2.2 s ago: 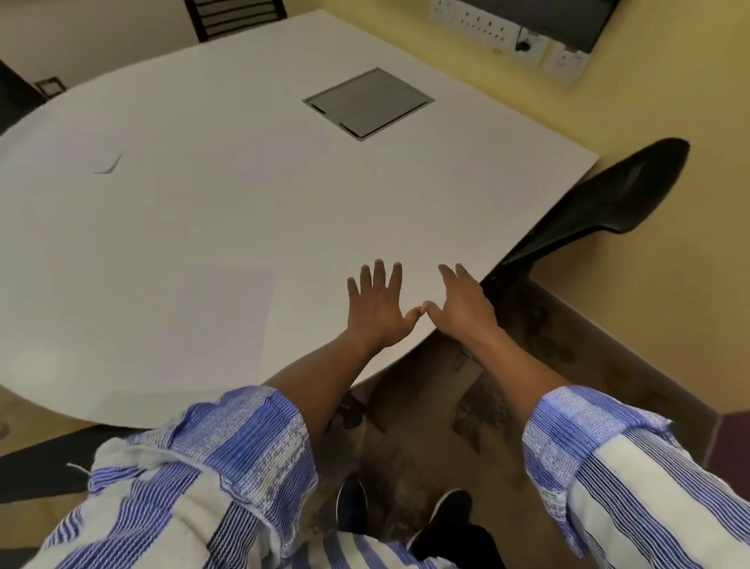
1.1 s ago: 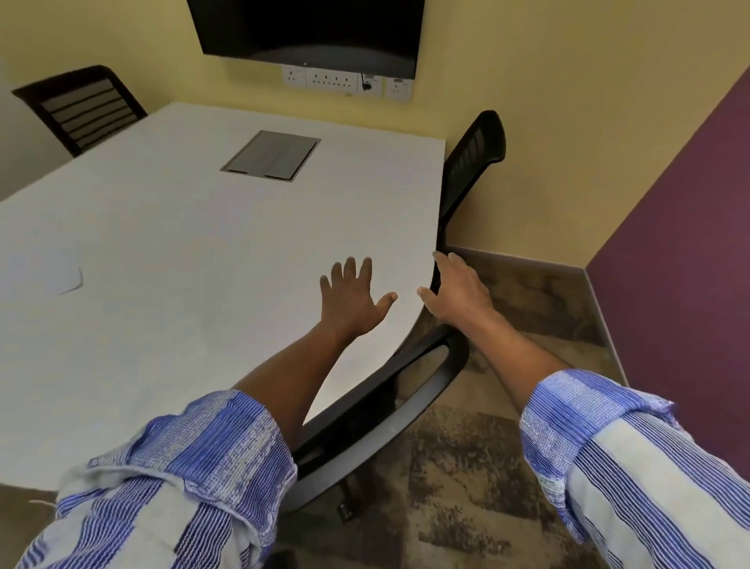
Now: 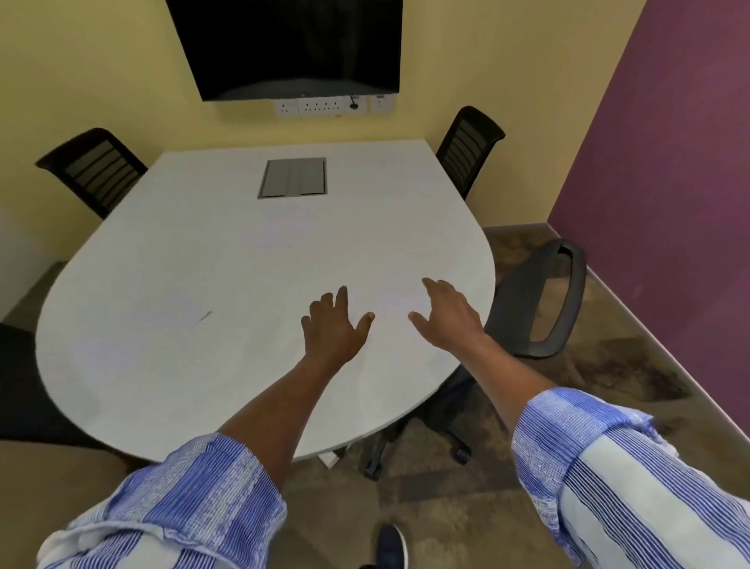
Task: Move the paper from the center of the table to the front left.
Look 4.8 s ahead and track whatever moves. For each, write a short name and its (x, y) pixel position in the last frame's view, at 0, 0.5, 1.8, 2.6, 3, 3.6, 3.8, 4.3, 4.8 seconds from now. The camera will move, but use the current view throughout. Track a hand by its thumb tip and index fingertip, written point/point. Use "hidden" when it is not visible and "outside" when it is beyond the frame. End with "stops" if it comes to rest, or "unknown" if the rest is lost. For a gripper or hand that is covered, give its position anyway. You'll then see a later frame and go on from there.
white sheet of paper: (285, 226) (285, 226) (285, 226) (289, 227) (288, 226) (268, 228) (247, 239) (218, 292) (181, 322)
left hand: (368, 313)/(340, 290) (263, 294)/(239, 277) (267, 232)/(252, 238) (277, 222)/(265, 236) (269, 230)/(262, 231) (243, 210)/(242, 209) (208, 216)/(206, 210) (150, 288)/(152, 290) (80, 335)/(87, 334)
right hand: (411, 311)/(429, 277) (305, 291)/(323, 258) (289, 240)/(300, 228) (289, 249)/(301, 240) (286, 248)/(301, 240) (276, 230)/(274, 251) (262, 229)/(263, 240) (233, 282)/(242, 284) (198, 328)/(198, 325)

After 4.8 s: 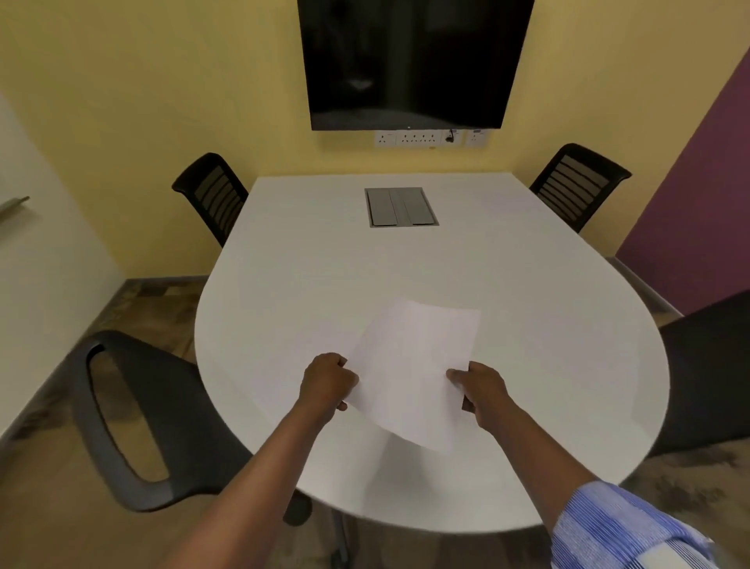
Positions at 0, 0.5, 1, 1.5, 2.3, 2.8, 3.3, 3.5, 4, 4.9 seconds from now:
white sheet of paper: (412, 367) (360, 372) (172, 289) (110, 241) (89, 186) (144, 174) (229, 175) (257, 176) (286, 192) (286, 205)
left hand: (348, 383)/(350, 381) (267, 382)/(272, 379) (61, 296)/(59, 293) (31, 255)/(28, 244) (35, 184)/(28, 177) (105, 168)/(107, 164) (199, 165)/(200, 162) (228, 168)/(229, 167) (261, 191)/(260, 188) (265, 203)/(264, 201)
right hand: (449, 376)/(448, 373) (405, 393)/(403, 382) (213, 325)/(220, 318) (145, 264)/(157, 262) (116, 209)/(120, 204) (165, 190)/(167, 185) (245, 191)/(244, 191) (268, 192)/(267, 193) (301, 203)/(299, 203) (303, 207)/(299, 217)

